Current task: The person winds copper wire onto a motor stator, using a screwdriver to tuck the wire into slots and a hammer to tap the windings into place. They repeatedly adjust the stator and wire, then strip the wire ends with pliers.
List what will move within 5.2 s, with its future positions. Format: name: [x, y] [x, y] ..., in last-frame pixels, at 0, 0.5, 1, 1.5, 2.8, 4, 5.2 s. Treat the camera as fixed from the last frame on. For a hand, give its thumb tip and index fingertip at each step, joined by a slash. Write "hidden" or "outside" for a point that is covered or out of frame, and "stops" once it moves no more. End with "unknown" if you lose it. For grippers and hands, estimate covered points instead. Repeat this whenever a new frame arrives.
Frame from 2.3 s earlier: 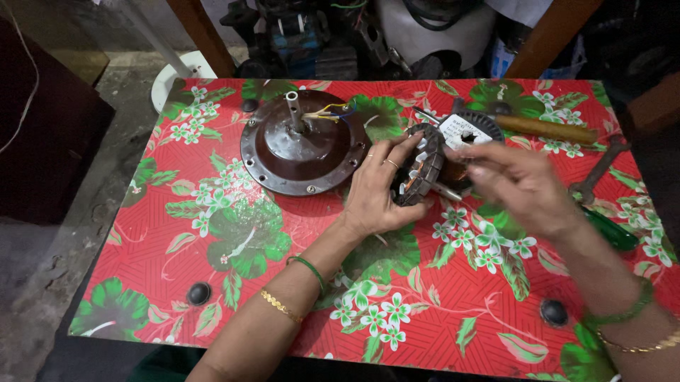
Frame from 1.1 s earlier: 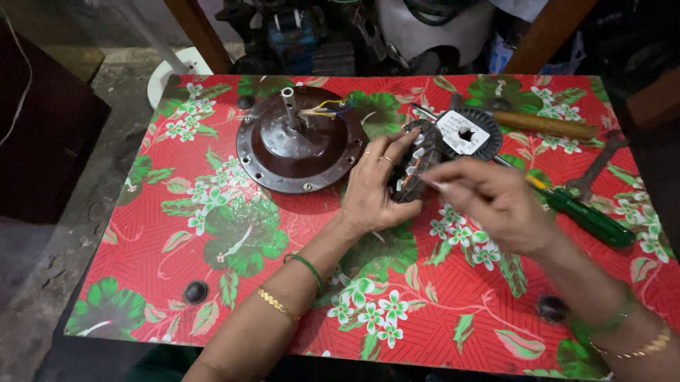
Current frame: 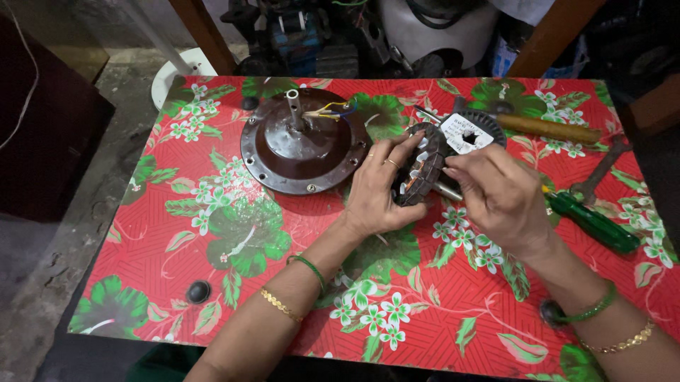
slotted motor stator with shaft: [421, 164] [421, 164] [407, 160] [399, 156] stops
left hand: [420, 209]/[418, 133] [429, 200]/[411, 143] [422, 194]/[392, 143] [416, 187]/[388, 142] [410, 185]/[387, 138] [414, 184]/[385, 146] [414, 184]/[389, 139]
right hand: [456, 170]/[453, 158] [462, 149]/[470, 144] [483, 148]/[467, 140] [497, 127]/[486, 124] [442, 177]/[421, 168] [426, 134]/[424, 151] [530, 220]/[533, 217]

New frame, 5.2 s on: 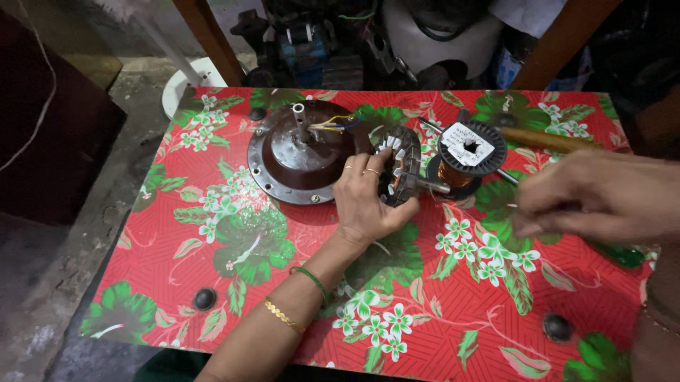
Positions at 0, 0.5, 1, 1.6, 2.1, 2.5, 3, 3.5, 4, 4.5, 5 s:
slotted motor stator with shaft: [399, 167] [400, 167] [407, 182] stops
spool of copper wire: [464, 159] [464, 159] [499, 106] [473, 144] [483, 156] [473, 163] [459, 164] [424, 142] [436, 168] [461, 221] [418, 148]
left hand: [413, 195]/[388, 151] [419, 192]/[387, 130] [454, 192]/[433, 109] [457, 200]/[409, 121] [453, 208]/[408, 131] [446, 213]/[390, 140] [442, 209]/[401, 134] [395, 188]/[358, 115] [391, 190]/[389, 112] [422, 244]/[437, 162] [360, 161]/[385, 116]
right hand: [529, 232]/[532, 228] [503, 133]/[499, 128] [508, 115]/[511, 102] [571, 124]/[521, 86] [447, 208]/[447, 122] [444, 229]/[437, 163] [464, 222]/[457, 212] [453, 234]/[449, 227] [460, 187]/[458, 172] [487, 165]/[491, 172] [490, 181]/[494, 183]

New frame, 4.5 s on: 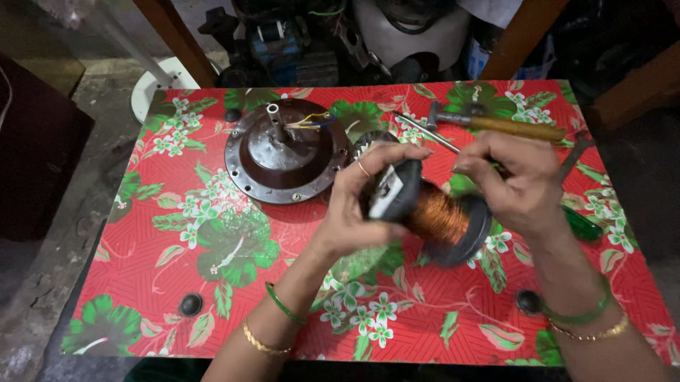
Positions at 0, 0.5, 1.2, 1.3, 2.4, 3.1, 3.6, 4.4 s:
spool of copper wire: [431, 213] [392, 146] [294, 118] [304, 116] [352, 142] [423, 199] [356, 165] [320, 180]
wooden-handled hammer: [496, 124] [496, 124] [496, 124] [496, 124] [496, 124] [496, 124] [496, 124] [474, 143]
left hand: [401, 235]/[412, 156] [338, 159]/[361, 114] [254, 136]/[321, 100] [256, 133]/[306, 97] [290, 145]/[364, 133] [420, 237]/[414, 156] [298, 154]/[345, 116] [249, 154]/[333, 112]
right hand: [460, 157]/[463, 164] [464, 171]/[468, 173] [428, 191]/[430, 191] [423, 204]/[429, 203] [414, 215]/[406, 198] [441, 200]/[454, 190] [493, 139]/[503, 113] [480, 155]/[489, 138]

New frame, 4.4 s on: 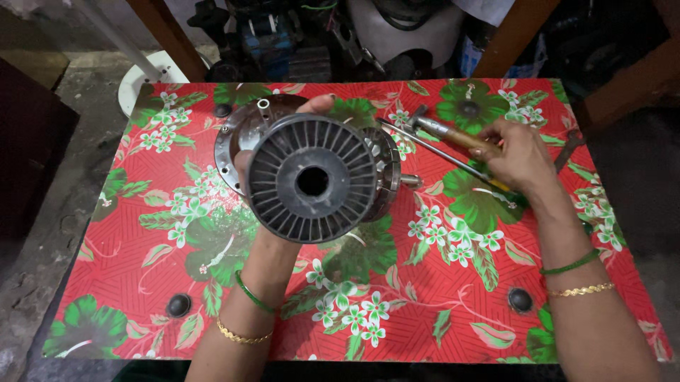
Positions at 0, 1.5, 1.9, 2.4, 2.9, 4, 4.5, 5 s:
spool of copper wire: [312, 178] [351, 176] [368, 186] [410, 185] [364, 168] [316, 166] [395, 211] [441, 248]
wooden-handled hammer: [467, 141] [475, 140] [475, 140] [475, 140] [475, 140] [485, 126] [473, 113] [446, 131]
left hand: [238, 151]/[326, 108] [289, 150]/[360, 112] [304, 163]/[370, 127] [397, 228]/[395, 146] [301, 170]/[341, 116] [249, 147]/[307, 106] [348, 190]/[406, 150] [404, 240]/[435, 150]
right hand: [473, 154]/[483, 136] [503, 164]/[506, 155] [415, 189]/[405, 162] [453, 209]/[457, 206] [409, 213]/[404, 200] [486, 134]/[490, 119] [470, 123]/[493, 110] [446, 144]/[472, 125]

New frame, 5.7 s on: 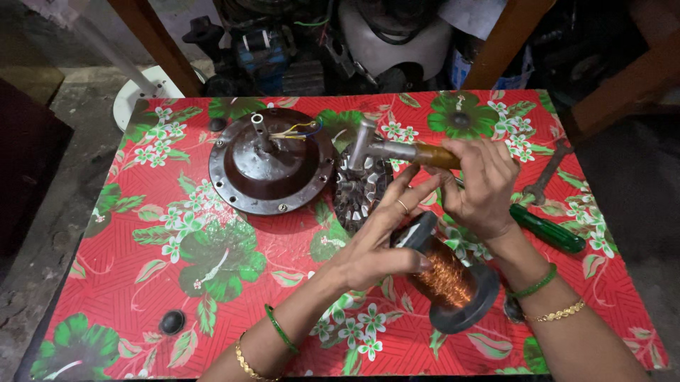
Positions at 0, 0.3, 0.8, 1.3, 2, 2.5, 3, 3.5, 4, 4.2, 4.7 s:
spool of copper wire: [443, 273] [441, 269] [444, 268] [442, 273] [430, 240] [414, 225] [435, 279] [429, 270] [385, 196] [389, 191] [389, 171]
wooden-handled hammer: [421, 154] [414, 157] [422, 174] [415, 166] [452, 157] [511, 177] [476, 145] [489, 156] stops
left hand: [418, 268]/[433, 180] [420, 265]/[432, 174] [418, 263]/[437, 187] [423, 266]/[445, 205] [397, 258]/[403, 145] [376, 234]/[383, 127] [408, 276]/[442, 187] [393, 264]/[428, 170] [339, 185]/[364, 147] [335, 172]/[363, 147] [372, 199]/[358, 148]
right hand: [436, 164]/[448, 144] [440, 167]/[442, 145] [449, 182]/[433, 156] [444, 190]/[449, 149] [466, 179]/[469, 142] [538, 185]/[518, 152] [472, 148]/[495, 118] [504, 150]/[500, 141] unknown

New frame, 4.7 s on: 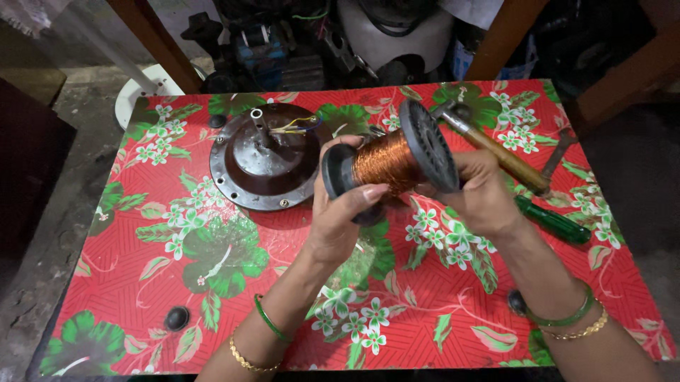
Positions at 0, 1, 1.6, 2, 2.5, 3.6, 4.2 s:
spool of copper wire: [390, 162] [386, 166] [369, 165] [439, 237] [404, 172] [434, 228] [400, 131]
left hand: [373, 191]/[359, 140] [387, 202]/[345, 146] [375, 193]/[328, 137] [415, 261]/[419, 189] [400, 214]/[363, 154] [427, 248]/[423, 185] [399, 147]/[329, 106]
right hand: [419, 190]/[412, 169] [435, 239]/[428, 233] [435, 232]/[434, 234] [472, 180]/[468, 182] [451, 229]/[448, 224] [472, 192]/[471, 186] [435, 200]/[423, 180]

